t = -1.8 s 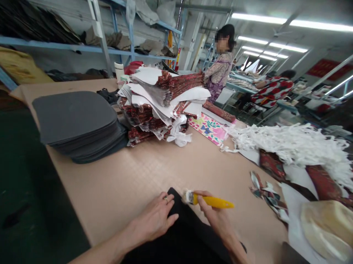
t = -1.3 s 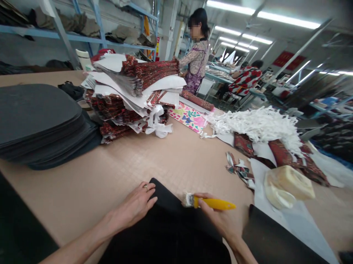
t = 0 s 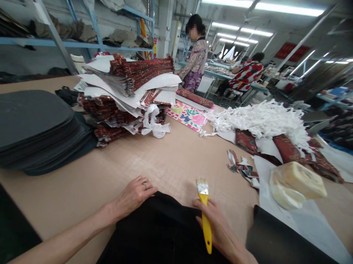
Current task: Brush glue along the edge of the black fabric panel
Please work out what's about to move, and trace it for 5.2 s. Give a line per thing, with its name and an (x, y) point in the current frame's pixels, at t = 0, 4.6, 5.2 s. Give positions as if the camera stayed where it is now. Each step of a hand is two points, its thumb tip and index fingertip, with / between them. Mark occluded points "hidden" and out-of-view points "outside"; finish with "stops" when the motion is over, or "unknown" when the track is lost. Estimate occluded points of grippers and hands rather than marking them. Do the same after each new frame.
yellow-handled glue brush: (205, 214) (275, 190) (164, 185)
black fabric panel: (157, 233) (160, 231) (153, 217)
left hand: (153, 192)/(157, 192) (153, 203)/(156, 199) (147, 208)/(150, 195)
right hand: (198, 218)/(192, 205) (262, 183)/(256, 180) (156, 185)/(157, 182)

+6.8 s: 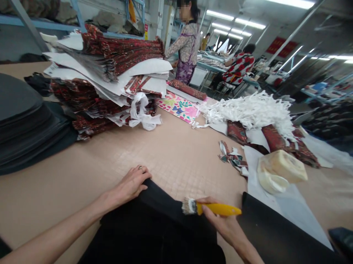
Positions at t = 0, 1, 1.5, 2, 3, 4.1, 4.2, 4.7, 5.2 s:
yellow-handled glue brush: (211, 209) (197, 210) (211, 221) (199, 201) (179, 199) (274, 223) (258, 213) (155, 180) (206, 211)
black fabric panel: (152, 231) (144, 236) (141, 242) (142, 232) (139, 223) (153, 235) (154, 233) (145, 225) (148, 233)
left hand: (145, 186)/(151, 181) (141, 187)/(143, 192) (130, 198)/(136, 205) (137, 203)/(142, 199) (136, 203)/(141, 188) (138, 197)/(145, 185) (139, 197)/(144, 185) (136, 200)/(141, 189) (136, 198)/(143, 187)
right hand: (204, 208)/(201, 207) (191, 213)/(184, 203) (203, 232)/(198, 226) (183, 191)/(181, 184) (167, 197)/(163, 192) (252, 216)/(248, 209) (242, 207)/(238, 202) (147, 182)/(149, 179) (200, 207)/(199, 204)

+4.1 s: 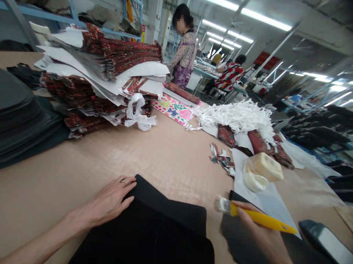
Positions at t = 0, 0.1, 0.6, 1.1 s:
yellow-handled glue brush: (254, 216) (241, 207) (150, 179) (196, 208)
black fabric panel: (146, 233) (147, 231) (139, 224) (141, 230)
right hand: (236, 210)/(233, 205) (228, 203)/(225, 199) (142, 181)/(144, 178) (191, 204)/(190, 202)

